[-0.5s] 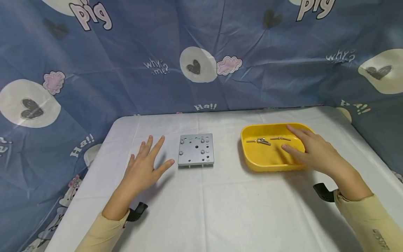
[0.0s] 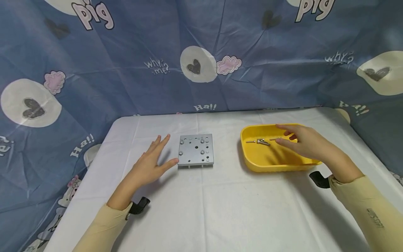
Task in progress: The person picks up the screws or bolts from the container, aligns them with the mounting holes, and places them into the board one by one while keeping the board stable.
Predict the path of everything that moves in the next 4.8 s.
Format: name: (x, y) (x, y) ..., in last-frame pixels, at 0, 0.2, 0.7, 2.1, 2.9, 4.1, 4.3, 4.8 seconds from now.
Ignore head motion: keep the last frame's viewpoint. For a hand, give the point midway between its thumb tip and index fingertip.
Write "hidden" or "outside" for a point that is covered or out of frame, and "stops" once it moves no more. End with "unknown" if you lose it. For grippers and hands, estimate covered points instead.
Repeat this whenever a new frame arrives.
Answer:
right hand: (271, 134) (267, 134) (260, 135) (252, 139) (251, 142) (251, 147) stops

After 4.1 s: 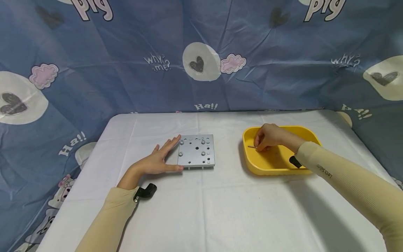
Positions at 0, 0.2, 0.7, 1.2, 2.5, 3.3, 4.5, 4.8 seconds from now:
small silver screw: (253, 147) (253, 148) (253, 150) (256, 147) (252, 132) (235, 127) (219, 125) (216, 127)
right hand: (252, 149) (252, 150) (253, 151) (257, 146) (251, 130) (232, 124) (214, 121) (211, 123)

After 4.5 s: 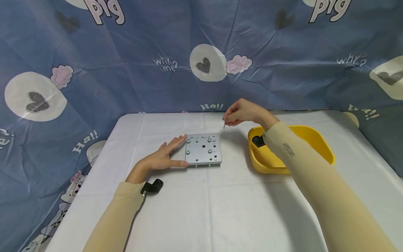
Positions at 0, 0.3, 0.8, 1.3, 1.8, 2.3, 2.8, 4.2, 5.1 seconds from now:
small silver screw: (225, 125) (222, 126) (218, 131) (215, 132) (214, 134) stops
right hand: (220, 121) (217, 122) (214, 125) (211, 127) (210, 129) (210, 131) (209, 130) (209, 131) (215, 127)

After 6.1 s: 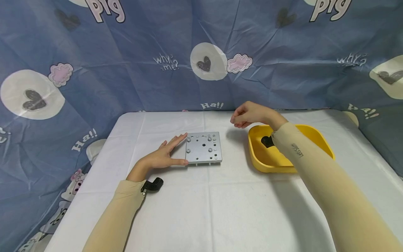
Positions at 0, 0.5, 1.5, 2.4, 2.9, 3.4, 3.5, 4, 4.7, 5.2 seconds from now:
right hand: (227, 123) (236, 122) (257, 125) (273, 135) (277, 137) (277, 139) (278, 139) (281, 140) (281, 142) (281, 143)

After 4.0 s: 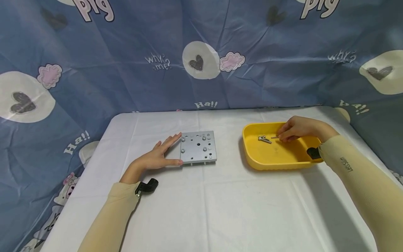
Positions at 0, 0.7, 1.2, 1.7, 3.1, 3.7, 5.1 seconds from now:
right hand: (274, 138) (275, 139) (275, 141) (275, 144) (275, 146) (275, 146) (275, 133)

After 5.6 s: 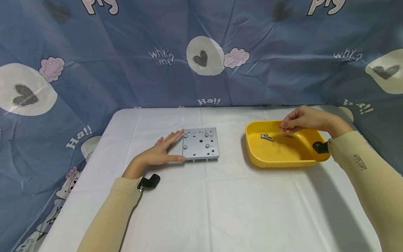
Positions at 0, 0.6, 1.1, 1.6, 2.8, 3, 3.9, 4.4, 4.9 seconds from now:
small silver screw: (281, 130) (272, 128) (262, 124) (249, 121) (222, 121) (217, 124) (201, 129) stops
right hand: (277, 127) (267, 122) (257, 118) (245, 117) (217, 118) (213, 119) (197, 125) stops

